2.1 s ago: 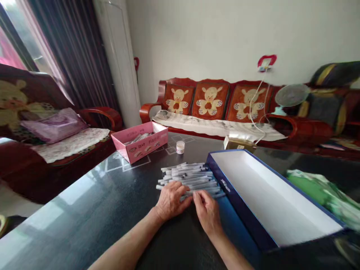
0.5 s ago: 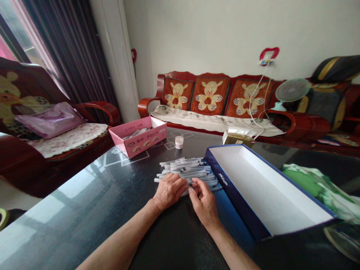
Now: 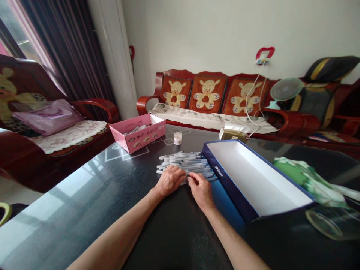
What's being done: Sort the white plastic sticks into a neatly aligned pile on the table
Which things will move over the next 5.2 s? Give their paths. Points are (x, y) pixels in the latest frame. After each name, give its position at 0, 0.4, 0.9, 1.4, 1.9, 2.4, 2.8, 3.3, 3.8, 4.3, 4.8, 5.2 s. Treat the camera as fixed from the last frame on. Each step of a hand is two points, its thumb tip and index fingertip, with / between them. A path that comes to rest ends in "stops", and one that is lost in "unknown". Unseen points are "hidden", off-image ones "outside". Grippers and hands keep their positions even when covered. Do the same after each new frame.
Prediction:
white plastic pen barrel: (173, 173) (173, 173) (173, 174) (169, 172) (172, 175) (167, 173) (168, 172) (165, 169) (173, 158) (180, 168) (176, 169) (178, 173)
left hand: (185, 176)/(185, 175) (185, 178)/(185, 177) (185, 179)/(186, 178) (183, 175)/(183, 174) (185, 178)/(185, 176) (183, 175)/(182, 174) (184, 177)/(184, 173) (175, 169)/(180, 163) (177, 167)/(180, 165) (175, 162)/(171, 160) (183, 174)/(187, 168) (185, 177)/(187, 173)
right hand: (190, 177)/(188, 174) (190, 178)/(188, 174) (191, 179)/(188, 177) (197, 177)/(194, 177) (192, 179)/(190, 179) (205, 175)/(203, 174) (194, 177)/(191, 176) (191, 186)/(189, 187) (198, 174)/(197, 168) (195, 175)/(192, 171) stops

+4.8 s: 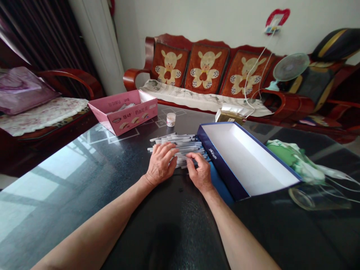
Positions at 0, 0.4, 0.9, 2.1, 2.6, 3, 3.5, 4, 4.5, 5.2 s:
white plastic pen barrel: (168, 152) (170, 157) (171, 158) (177, 161) (177, 160) (177, 163) (178, 161) (171, 159) (171, 161) (167, 163)
left hand: (176, 158)/(180, 151) (178, 161)/(180, 156) (179, 161)/(181, 158) (181, 163)/(186, 157) (184, 160)/(188, 165) (184, 162)/(185, 160) (186, 160)/(185, 164) (180, 158)/(180, 159) (181, 162)/(183, 162) (179, 164)/(179, 162)
right hand: (190, 160)/(187, 158) (189, 159)/(185, 156) (189, 158)/(187, 162) (191, 154)/(187, 155) (191, 154)/(187, 154) (190, 153)/(188, 154) (193, 154)/(189, 154) (188, 154)/(185, 157) (185, 164)/(182, 167) (194, 163)/(191, 161)

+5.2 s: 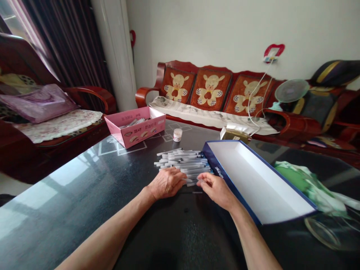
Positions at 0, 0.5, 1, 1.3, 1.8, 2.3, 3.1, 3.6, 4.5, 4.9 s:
white plastic pen barrel: (174, 180) (172, 177) (172, 198) (169, 199) (174, 199) stops
white plastic pen barrel: hidden hidden hidden hidden (184, 184) (181, 181) (179, 170) (170, 172) stops
small translucent pen cap: (199, 182) (192, 196) (191, 203) stops
left hand: (185, 182)/(185, 179) (179, 178)/(181, 177) (178, 200)/(180, 201) (179, 200)/(179, 200) (185, 177)/(182, 180) (190, 183)/(193, 174) (183, 171)/(185, 162) (186, 176)/(186, 173) stops
right hand: (200, 181)/(197, 179) (194, 197)/(188, 197) (200, 183)/(197, 184) (199, 184)/(197, 184) (200, 187)/(197, 186) (197, 179)/(193, 180) (202, 169)/(201, 170) (194, 173)/(191, 175) (191, 176)/(192, 171) (192, 174)/(189, 178)

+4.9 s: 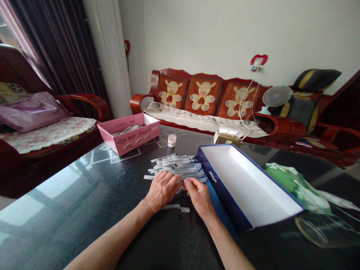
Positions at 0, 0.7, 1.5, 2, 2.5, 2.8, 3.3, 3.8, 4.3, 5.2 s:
white plastic pen barrel: (164, 178) (164, 178) (163, 179) (162, 179) (162, 179) (164, 180) (158, 179) (156, 174) (154, 163) (177, 173)
left hand: (180, 184)/(181, 180) (180, 184)/(180, 181) (181, 184)/(180, 182) (178, 182)/(180, 178) (177, 182)/(179, 178) (178, 184)/(181, 180) (177, 181)/(176, 178) (173, 177)/(175, 171) (158, 159)/(157, 152) (172, 172)/(172, 163)
right hand: (185, 180)/(183, 184) (185, 181)/(184, 178) (185, 179)/(183, 184) (186, 182)/(187, 181) (188, 201)/(186, 202) (186, 184)/(183, 182) (199, 176)/(196, 177) (193, 180)/(188, 179) (186, 194)/(179, 196) (191, 176)/(188, 175)

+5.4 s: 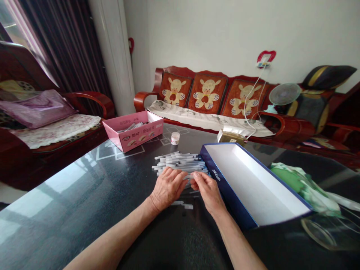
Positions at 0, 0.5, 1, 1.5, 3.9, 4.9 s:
white plastic pen barrel: (179, 177) (184, 177) (185, 180) (184, 183) (187, 182) (180, 171)
left hand: (186, 181)/(187, 175) (189, 182)/(191, 179) (191, 183)/(193, 192) (195, 181)/(190, 193) (198, 179)/(195, 191) (186, 172)/(186, 168)

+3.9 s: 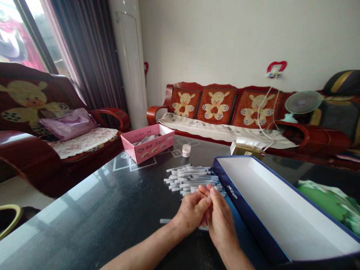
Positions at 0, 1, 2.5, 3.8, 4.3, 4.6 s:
white plastic pen barrel: (202, 200) (194, 186) (186, 213) (194, 213) stops
white plastic pen barrel: hidden hidden hidden (188, 197) (187, 179) (191, 189)
small translucent pen cap: hidden (216, 189) hidden (204, 216) stops
left hand: (214, 196)/(210, 209) (200, 188)/(200, 183) (194, 215)/(197, 210) (191, 181)/(192, 185) (185, 173)/(185, 178) (199, 195)/(199, 189)
right hand: (213, 188)/(205, 186) (213, 192)/(211, 189) (211, 202)/(207, 201) (206, 188)/(202, 190) (203, 192)/(201, 190) (208, 189)/(205, 192)

